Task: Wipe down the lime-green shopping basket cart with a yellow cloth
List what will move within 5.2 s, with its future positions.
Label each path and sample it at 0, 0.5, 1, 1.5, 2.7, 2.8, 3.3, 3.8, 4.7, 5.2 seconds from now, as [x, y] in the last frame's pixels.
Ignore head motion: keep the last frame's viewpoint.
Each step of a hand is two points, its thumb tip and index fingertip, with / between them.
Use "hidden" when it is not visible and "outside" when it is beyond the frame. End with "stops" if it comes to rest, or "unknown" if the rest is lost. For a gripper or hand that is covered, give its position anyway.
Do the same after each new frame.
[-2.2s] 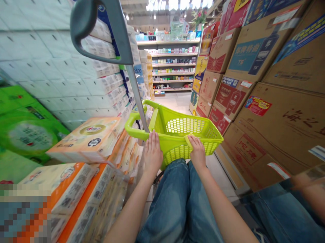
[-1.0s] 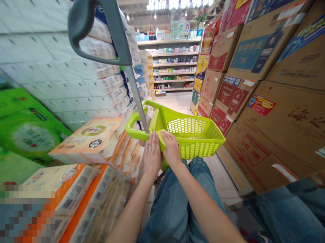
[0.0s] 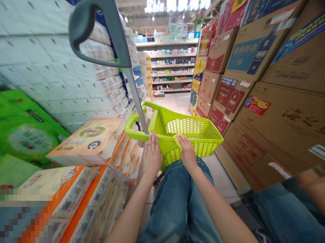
yellow cloth: [178, 140] [184, 141] [190, 141] [202, 143] [197, 143] [210, 144] [189, 142] [219, 147] [217, 146] [199, 143]
left hand: [158, 151]/[157, 135] [151, 145]/[152, 131] [180, 147]/[183, 135] [184, 150]/[187, 137] [189, 149]/[187, 137] stops
right hand: [185, 151]/[177, 136] [190, 152]/[182, 137] [197, 151]/[190, 138] [206, 153]/[200, 139] [204, 152]/[197, 140] [215, 155]/[208, 141] [195, 148]/[189, 137] [222, 157]/[217, 142] [220, 156]/[216, 141] [204, 154]/[198, 139]

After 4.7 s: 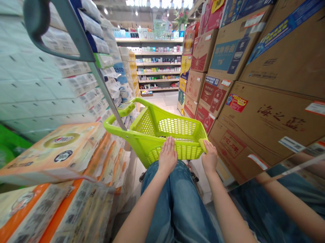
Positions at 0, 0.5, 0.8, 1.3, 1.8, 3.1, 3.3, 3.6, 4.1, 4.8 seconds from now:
yellow cloth: [203, 144] [185, 143] [204, 145] [180, 143] [200, 146] [183, 143] [201, 146] [191, 143] [198, 145] [183, 143]
right hand: [206, 154]/[202, 140] [191, 153]/[184, 139] [207, 156]/[203, 140] [186, 152]/[179, 139] [202, 155]/[198, 140] [189, 153]/[182, 140] [205, 155]/[199, 141] [195, 153]/[190, 140] [203, 154]/[196, 141] [189, 152]/[181, 140]

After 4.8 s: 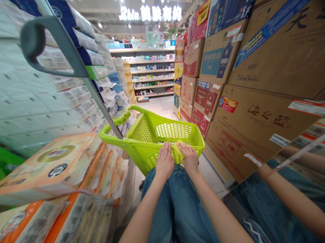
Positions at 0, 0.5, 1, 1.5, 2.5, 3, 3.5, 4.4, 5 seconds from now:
yellow cloth: [179, 147] [196, 148] [188, 147] [176, 147] [173, 148] [195, 147] [176, 148] [183, 147] [175, 147]
right hand: [186, 156]/[177, 144] [199, 157]/[193, 143] [195, 158]/[187, 145] [183, 154]/[177, 143] [179, 156]/[172, 144] [200, 155]/[193, 144] [183, 155]/[176, 144] [189, 156]/[181, 144] [182, 154]/[175, 143]

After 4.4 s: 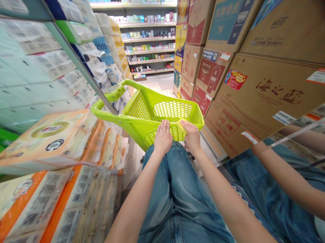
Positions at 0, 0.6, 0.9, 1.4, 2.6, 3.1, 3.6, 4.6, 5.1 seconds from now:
yellow cloth: [182, 125] [174, 124] [187, 125] [178, 126] [189, 126] [172, 124] [203, 127] [194, 125] [185, 126]
right hand: [188, 133]/[180, 122] [181, 131]/[174, 121] [194, 135]/[186, 122] [185, 132]/[178, 121] [195, 136]/[187, 123] [179, 132]/[171, 121] [207, 136]/[201, 123] [197, 133]/[192, 121] [192, 133]/[184, 122]

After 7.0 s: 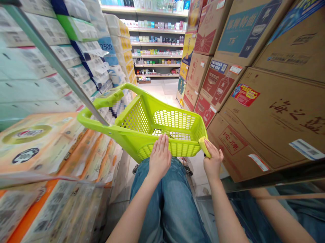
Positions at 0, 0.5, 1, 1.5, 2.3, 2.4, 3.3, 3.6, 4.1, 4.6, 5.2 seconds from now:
yellow cloth: [204, 146] [172, 142] [196, 144] [190, 144] [180, 142] [193, 143] [194, 144] [196, 144] [188, 144] [203, 144] [161, 149]
left hand: [168, 150]/[168, 136] [167, 151]/[168, 136] [168, 151]/[168, 136] [167, 151]/[168, 136] [167, 151]/[168, 136] [167, 151]/[168, 136] [168, 151]/[168, 136] [168, 151]/[168, 136] [167, 151]/[168, 136] [168, 147]/[167, 133] [150, 130]/[147, 123]
right hand: [206, 156]/[203, 141] [179, 152]/[172, 137] [198, 154]/[196, 138] [194, 155]/[189, 140] [187, 153]/[180, 137] [197, 154]/[192, 139] [199, 154]/[193, 139] [197, 154]/[194, 138] [194, 153]/[187, 138] [206, 153]/[201, 140] [166, 157]/[160, 145]

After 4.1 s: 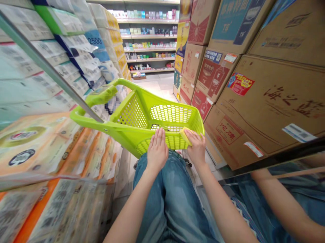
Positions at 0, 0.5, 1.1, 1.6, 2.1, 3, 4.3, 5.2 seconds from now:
lime-green shopping basket cart: [147, 119] [151, 121] [149, 115] [138, 130] [139, 136] [142, 132] [135, 139] [135, 141]
yellow cloth: [186, 136] [200, 136] [159, 143] [158, 157] [174, 159] [177, 155] [146, 178] [136, 187]
left hand: [165, 144]/[165, 130] [166, 140]/[165, 126] [148, 125]/[144, 118] [120, 150]/[121, 135] [128, 158]/[127, 143] [135, 165]/[134, 150] [136, 194]/[129, 179] [136, 194]/[129, 179]
right hand: [192, 144]/[184, 131] [204, 144]/[198, 131] [165, 150]/[158, 139] [167, 162]/[154, 155] [182, 166]/[170, 156] [186, 161]/[174, 152] [154, 185]/[140, 175] [146, 192]/[131, 183]

